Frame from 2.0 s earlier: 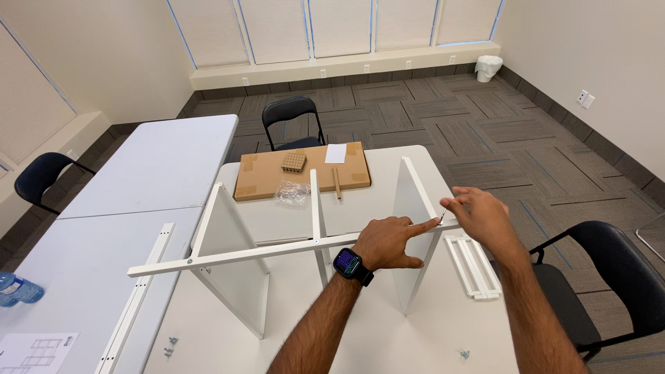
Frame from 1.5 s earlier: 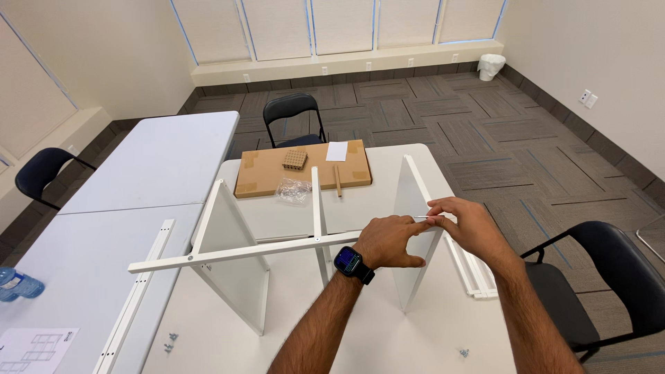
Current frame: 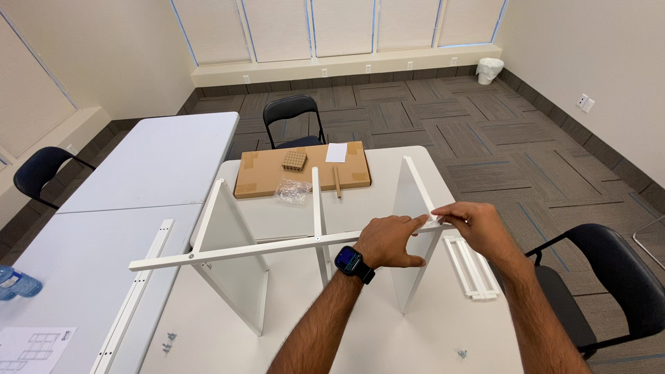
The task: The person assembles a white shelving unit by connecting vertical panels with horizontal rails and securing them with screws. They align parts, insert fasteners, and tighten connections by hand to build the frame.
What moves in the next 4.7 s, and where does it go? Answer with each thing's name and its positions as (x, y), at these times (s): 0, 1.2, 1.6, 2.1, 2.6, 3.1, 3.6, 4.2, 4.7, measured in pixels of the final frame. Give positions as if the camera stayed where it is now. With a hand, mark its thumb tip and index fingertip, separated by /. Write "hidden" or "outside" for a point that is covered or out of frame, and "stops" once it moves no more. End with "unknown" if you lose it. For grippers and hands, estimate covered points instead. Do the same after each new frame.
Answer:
small metal Allen key: (435, 218) hidden hidden (471, 226) hidden hidden hidden hidden hidden
small silver screw: (440, 223) (440, 223) (440, 223) (440, 223) hidden hidden hidden hidden (459, 208)
right hand: (443, 219)/(435, 216) (469, 200)/(454, 202) (483, 196)/(466, 207) (475, 200)/(463, 186) (439, 219)/(450, 225) (443, 222)/(448, 221) (440, 223)/(446, 222) (442, 221)/(446, 221) (463, 203)/(460, 201)

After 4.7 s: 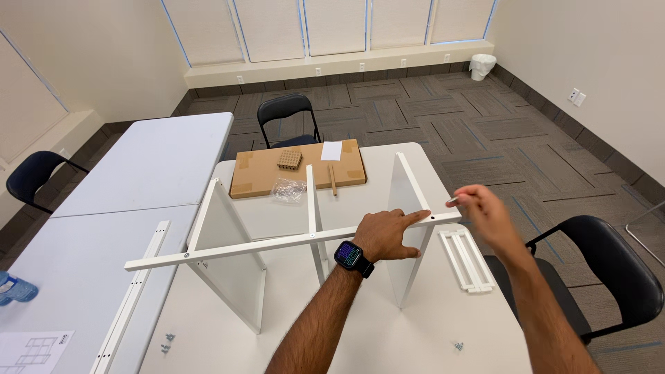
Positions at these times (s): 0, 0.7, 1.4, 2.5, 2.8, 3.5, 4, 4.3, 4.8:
white shelf panel: (406, 218) (406, 218) (412, 222) (424, 194) (413, 200) (413, 228) (414, 239) (418, 240) (421, 238)
left hand: (418, 253)/(427, 212) (419, 253)/(427, 214) (421, 254)/(431, 214) (415, 237)/(427, 216) (413, 235)/(425, 217) (411, 236)/(423, 217) (415, 230)/(419, 216) stops
right hand: (456, 197)/(452, 196) (445, 243)/(439, 238) (401, 184)/(418, 192) (430, 188)/(436, 186) (432, 202)/(435, 197) (424, 268)/(424, 264) (425, 294)/(426, 290) (427, 300)/(426, 294) (428, 306)/(427, 298)

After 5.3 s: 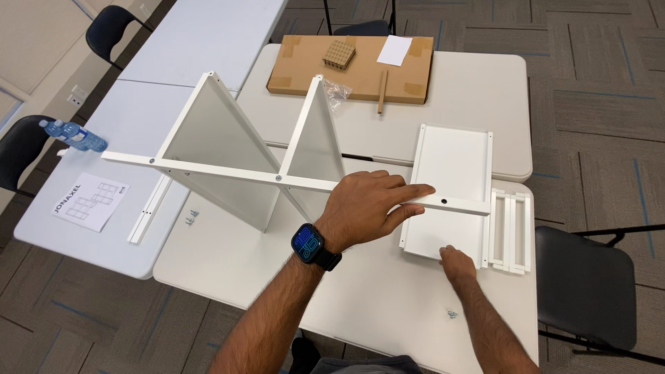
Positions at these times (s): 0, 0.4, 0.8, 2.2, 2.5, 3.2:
right hand: (442, 263)/(444, 258) (442, 259)/(445, 258) (453, 263)/(452, 265) (469, 324)/(469, 322) (469, 329)/(470, 321) (492, 343)/(489, 329)

